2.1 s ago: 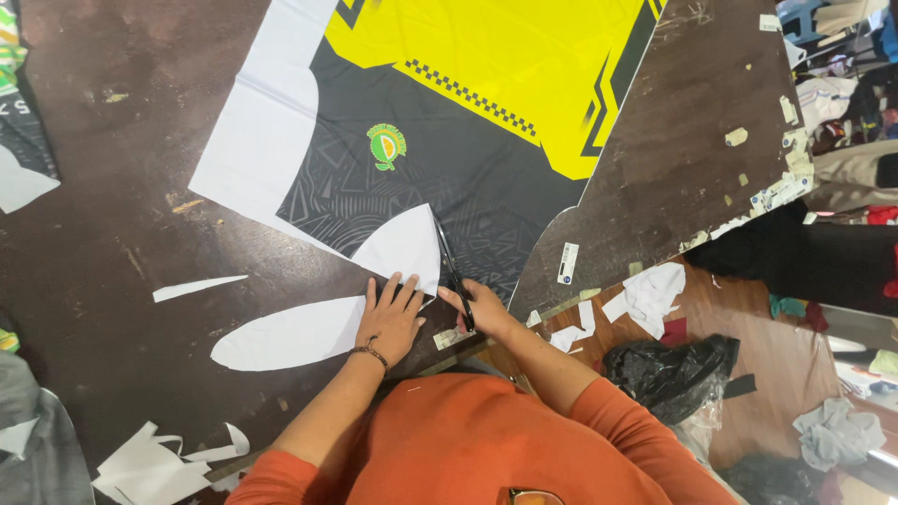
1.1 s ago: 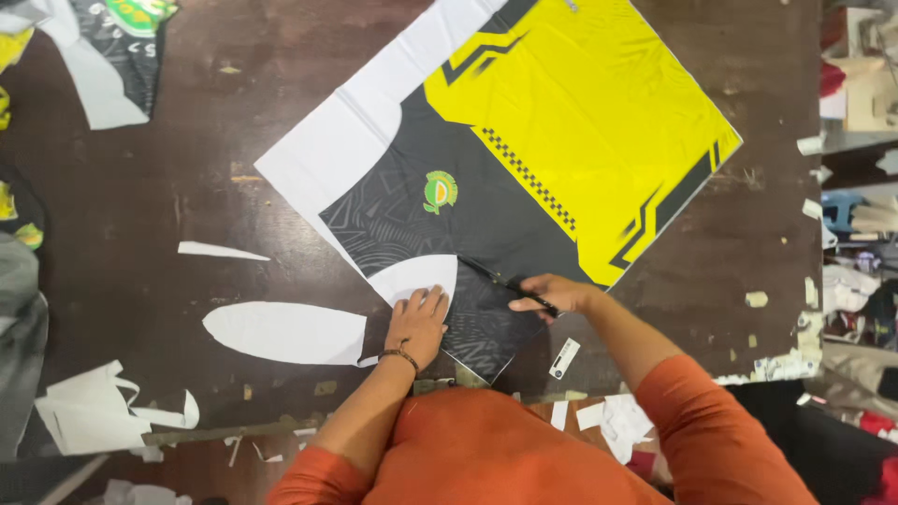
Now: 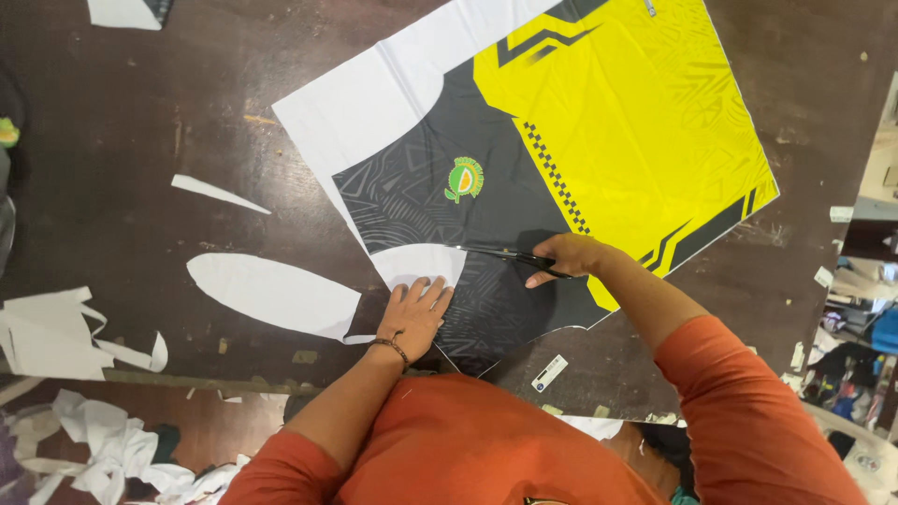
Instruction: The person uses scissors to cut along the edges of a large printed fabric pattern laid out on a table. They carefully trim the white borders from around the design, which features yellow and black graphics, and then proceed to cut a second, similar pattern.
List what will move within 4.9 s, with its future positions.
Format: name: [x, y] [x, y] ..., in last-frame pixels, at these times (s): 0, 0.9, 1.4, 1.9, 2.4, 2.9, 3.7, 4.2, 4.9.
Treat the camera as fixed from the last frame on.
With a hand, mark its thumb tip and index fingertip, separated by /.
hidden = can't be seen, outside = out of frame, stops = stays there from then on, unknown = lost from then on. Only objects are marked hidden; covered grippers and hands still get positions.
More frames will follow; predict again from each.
black scissors: [516, 258] [490, 247] [477, 243] [465, 240] [442, 242] [423, 244] [407, 324] [387, 319] [385, 317]
left hand: [437, 323]/[450, 291] [436, 320]/[445, 292] [432, 323]/[442, 294] [433, 325]/[442, 294] [433, 321]/[440, 295] [433, 325]/[440, 297] [298, 307]/[291, 291] [357, 258]/[357, 260] [353, 261]/[357, 260]
right hand: [525, 288]/[548, 274] [502, 276]/[523, 258] [492, 272]/[513, 250] [479, 268]/[500, 244] [463, 269]/[485, 242] [442, 269]/[461, 239] [407, 351]/[420, 365] [377, 337]/[394, 351] [367, 342]/[389, 351]

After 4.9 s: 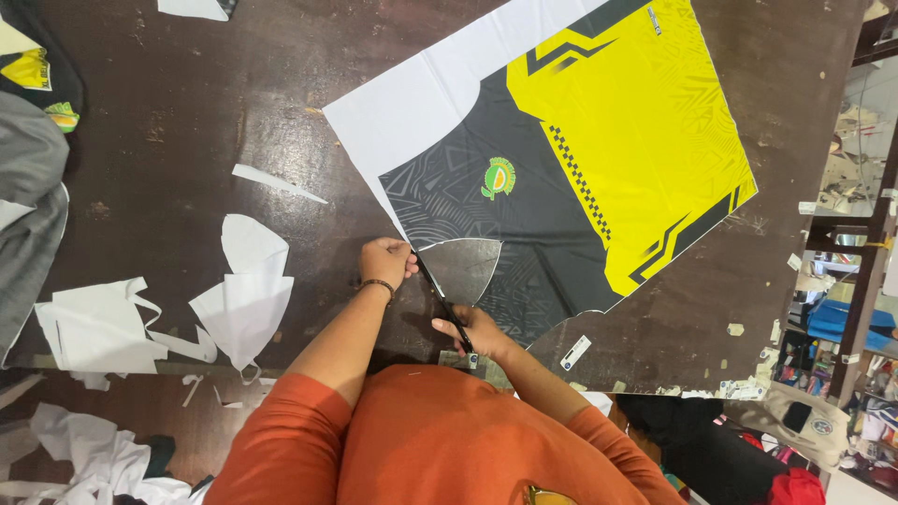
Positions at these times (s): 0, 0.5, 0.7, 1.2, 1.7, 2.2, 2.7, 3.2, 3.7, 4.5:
black scissors: [442, 300] [435, 294] [429, 288] [419, 270] [412, 255] [410, 248] [518, 292] [471, 391] [397, 422] [375, 395]
yellow and black jersey panel: [578, 177] [578, 177] [578, 177] [578, 177] [578, 177] [578, 177] [585, 180] [574, 240] [561, 244] [561, 244]
long white fabric border strip: [460, 63] [460, 63] [460, 63] [460, 63] [460, 63] [460, 63] [454, 70] [441, 190] [438, 198] [434, 185]
left hand: [407, 249]/[408, 249] [405, 250]/[406, 251] [403, 252]/[405, 251] [397, 257]/[399, 255] [394, 259]/[397, 258] [390, 255]/[392, 254] [378, 202]/[385, 176] [373, 349]/[390, 328] [359, 354]/[388, 338] [356, 361]/[382, 344]
right hand: [429, 323]/[446, 332] [418, 311]/[436, 323] [414, 305]/[429, 318] [406, 290]/[424, 303] [397, 268]/[415, 283] [395, 265]/[414, 277] [516, 323]/[535, 319] [457, 424]/[469, 411] [367, 442]/[374, 455] [346, 401]/[341, 422]

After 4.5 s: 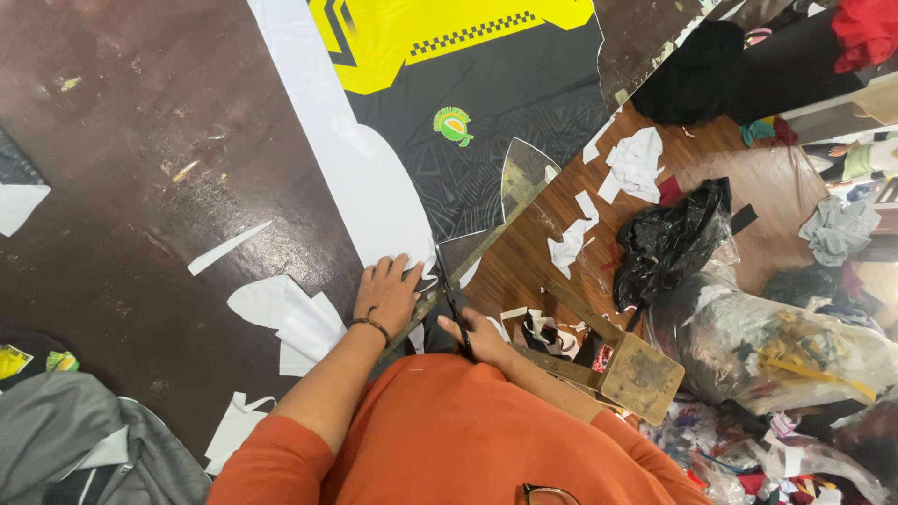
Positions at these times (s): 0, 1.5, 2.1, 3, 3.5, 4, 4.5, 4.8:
black scissors: [452, 299] [444, 275] [439, 252] [433, 222] [425, 202] [425, 189] [428, 178] [424, 170]
right hand: [437, 321]/[453, 337] [429, 293]/[447, 308] [424, 270]/[442, 284] [420, 238]/[441, 252] [413, 219]/[436, 231] [418, 210]/[442, 220] [419, 196]/[443, 203] [423, 192]/[445, 197]

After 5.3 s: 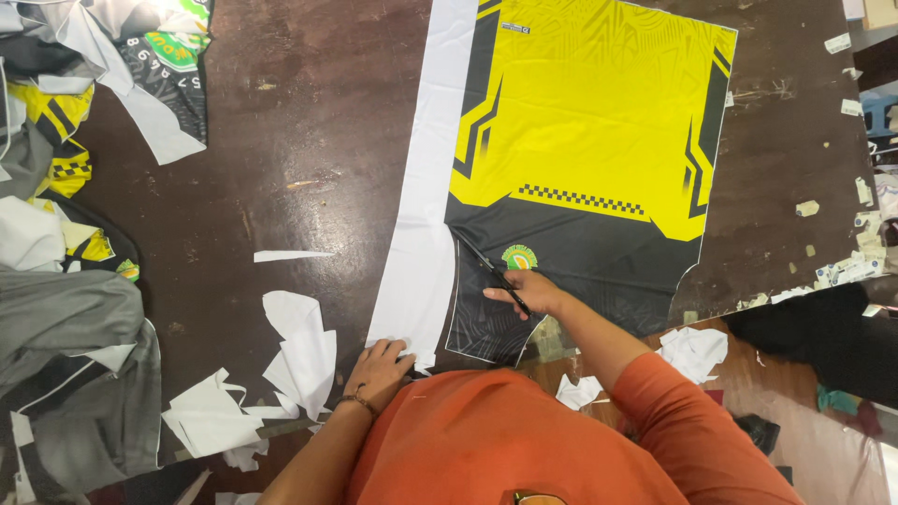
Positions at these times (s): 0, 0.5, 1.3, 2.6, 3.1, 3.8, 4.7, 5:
black scissors: [494, 272] [507, 253] [508, 252] [443, 284] [443, 281] [444, 257] [448, 217] [449, 199]
left hand: [408, 380]/[411, 362] [405, 378]/[411, 363] [409, 375]/[412, 363] [411, 265]/[421, 226] stops
right hand: [486, 295]/[506, 298] [507, 277]/[528, 271] [509, 271]/[525, 275] [425, 294]/[431, 315] [423, 288]/[431, 309] [424, 262]/[432, 288] [428, 225]/[435, 248] [432, 197]/[435, 222]

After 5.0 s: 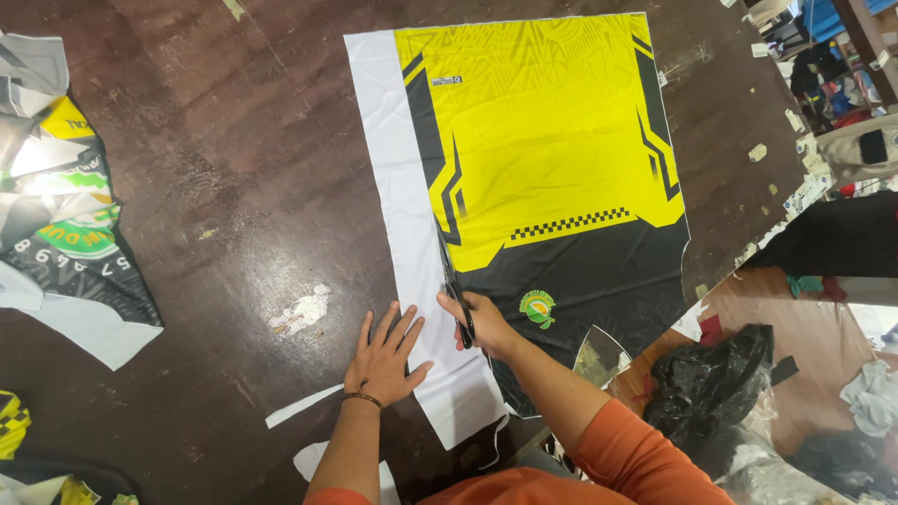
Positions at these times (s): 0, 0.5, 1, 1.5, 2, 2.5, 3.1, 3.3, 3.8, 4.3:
black scissors: [453, 288] [449, 269] [446, 250] [440, 224] [434, 199] [429, 179] [423, 146] [421, 142] [416, 117] [410, 88]
right hand: [437, 295]/[446, 314] [430, 275]/[444, 295] [427, 253]/[438, 269] [422, 221]/[430, 240] [417, 193]/[429, 210] [408, 174]/[430, 189] [401, 133]/[417, 163] [398, 136]/[415, 160] [394, 108]/[410, 141] [388, 75]/[406, 107]

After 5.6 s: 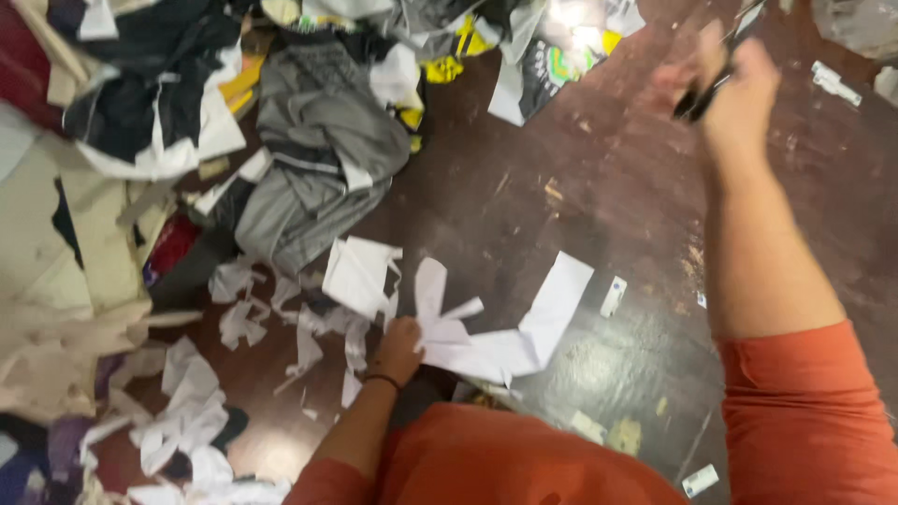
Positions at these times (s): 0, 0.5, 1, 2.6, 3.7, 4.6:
black scissors: [716, 77] [587, 337] [399, 318] [432, 238] stops
grey and black printed fabric sheet: [316, 147] [316, 147] [321, 157] [699, 486] [808, 308] [727, 313]
left hand: [422, 347]/[418, 337] [265, 495]/outside [308, 256]/[310, 255] [421, 343]/[448, 317] unknown
right hand: [708, 22]/[701, 57] [574, 353]/[593, 363] [425, 343]/[435, 320] unknown

